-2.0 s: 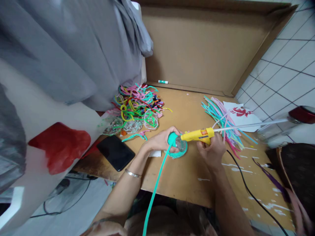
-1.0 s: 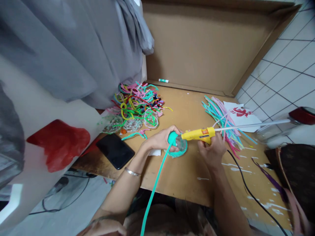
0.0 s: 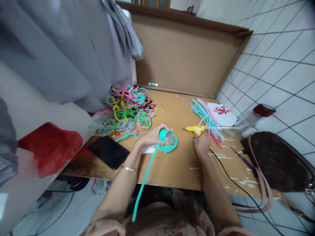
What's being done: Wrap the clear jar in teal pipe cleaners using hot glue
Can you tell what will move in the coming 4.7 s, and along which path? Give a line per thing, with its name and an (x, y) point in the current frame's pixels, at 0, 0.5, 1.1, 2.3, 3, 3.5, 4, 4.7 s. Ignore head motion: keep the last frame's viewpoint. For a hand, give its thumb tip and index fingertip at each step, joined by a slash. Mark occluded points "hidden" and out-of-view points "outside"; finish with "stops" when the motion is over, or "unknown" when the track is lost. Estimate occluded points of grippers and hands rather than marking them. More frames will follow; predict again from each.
clear jar partly wrapped in teal: (168, 140) (171, 138) (174, 137) (171, 137) (168, 139) stops
long teal pipe cleaner: (145, 179) (139, 169) (157, 172) (189, 184) (214, 146) (211, 143) (213, 147) (214, 153)
left hand: (169, 147)/(168, 132) (171, 142)/(168, 130) (176, 142)/(170, 130) (174, 145)/(171, 131) (171, 146)/(171, 132) (171, 145)/(171, 132) (171, 145)/(171, 132) (170, 141)/(172, 131)
right hand: (196, 130)/(200, 131) (193, 132)/(194, 126) (182, 139)/(175, 132) (170, 145)/(167, 142) (174, 137)/(173, 139) (175, 138)/(173, 139) (174, 139)/(172, 140) (173, 140)/(171, 142)

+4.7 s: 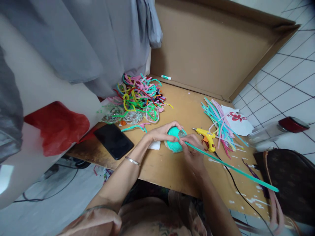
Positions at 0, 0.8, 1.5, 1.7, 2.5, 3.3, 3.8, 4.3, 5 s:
long teal pipe cleaner: (228, 165) (227, 170) (220, 171) (187, 177) (192, 176) stops
right hand: (182, 142)/(179, 143) (181, 143)/(177, 143) (190, 140)/(181, 135) (191, 134)/(180, 129) (185, 135)/(177, 134) (188, 134)/(179, 129) (186, 136)/(178, 132) (187, 136)/(178, 133) (188, 135)/(187, 134)

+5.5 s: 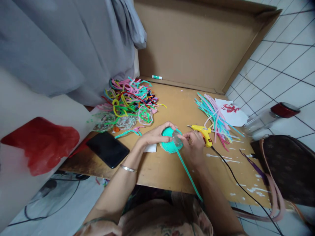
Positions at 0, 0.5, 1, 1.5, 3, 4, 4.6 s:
long teal pipe cleaner: (188, 174) (188, 173) (188, 174) (188, 174) (188, 174) (192, 179) (199, 185)
left hand: (172, 141)/(174, 132) (172, 141)/(174, 132) (171, 141)/(175, 132) (171, 141)/(175, 131) (173, 140)/(175, 124) (174, 139)/(175, 128) (174, 139)/(174, 128)
right hand: (180, 135)/(183, 140) (177, 139)/(171, 130) (181, 139)/(171, 135) (184, 137)/(175, 131) (175, 142)/(170, 136) (181, 139)/(172, 134) (177, 150)/(174, 149)

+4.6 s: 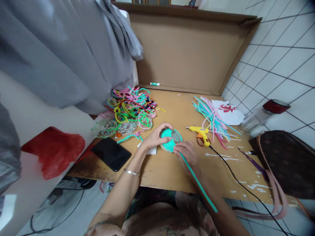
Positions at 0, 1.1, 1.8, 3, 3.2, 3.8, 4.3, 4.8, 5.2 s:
long teal pipe cleaner: (197, 182) (198, 176) (197, 172) (176, 165) (187, 154) (165, 154) (138, 160) (138, 162) (165, 171)
left hand: (172, 140)/(172, 130) (174, 156)/(170, 135) (181, 152)/(175, 131) (168, 146)/(174, 131) (169, 143)/(174, 130) (173, 140)/(173, 129) (172, 146)/(173, 132) stops
right hand: (175, 150)/(172, 149) (177, 148)/(174, 148) (182, 144)/(177, 141) (174, 143)/(174, 142) (174, 141)/(176, 141) (173, 141)/(172, 141) (175, 146)/(170, 146) (183, 139)/(177, 135) (173, 146)/(173, 138)

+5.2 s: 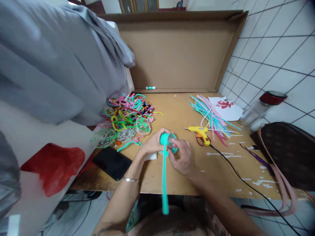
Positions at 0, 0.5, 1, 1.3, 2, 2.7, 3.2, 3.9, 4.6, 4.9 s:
yellow hot glue gun: (200, 132) (200, 132) (200, 132) (194, 129) (200, 128) (192, 128) (186, 130) stops
long teal pipe cleaner: (164, 176) (177, 128) (141, 167) (153, 159) (164, 173) (143, 158) (139, 165) (136, 162) (133, 163) (135, 168)
right hand: (171, 149)/(170, 141) (171, 133)/(168, 135) (165, 140)/(161, 142) (190, 129)/(187, 127) (199, 132)/(206, 131) (190, 133)/(195, 127) (188, 135)/(191, 129) (187, 135)/(190, 129) stops

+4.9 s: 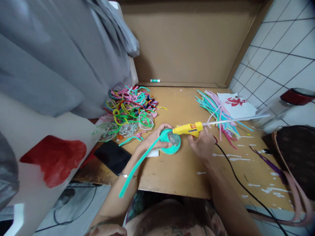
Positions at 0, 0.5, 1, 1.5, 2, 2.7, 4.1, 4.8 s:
yellow hot glue gun: (190, 128) (190, 128) (191, 128) (202, 123) (202, 126) (202, 130) stops
long teal pipe cleaner: (136, 166) (135, 163) (135, 163) (136, 159) (145, 157) (154, 153) (198, 166) (198, 174)
right hand: (192, 134)/(194, 128) (193, 134)/(194, 127) (193, 134)/(195, 127) (197, 127)/(204, 126) (201, 129)/(207, 129) (185, 141)/(181, 139) (177, 146)/(174, 146) (176, 148)/(171, 148)

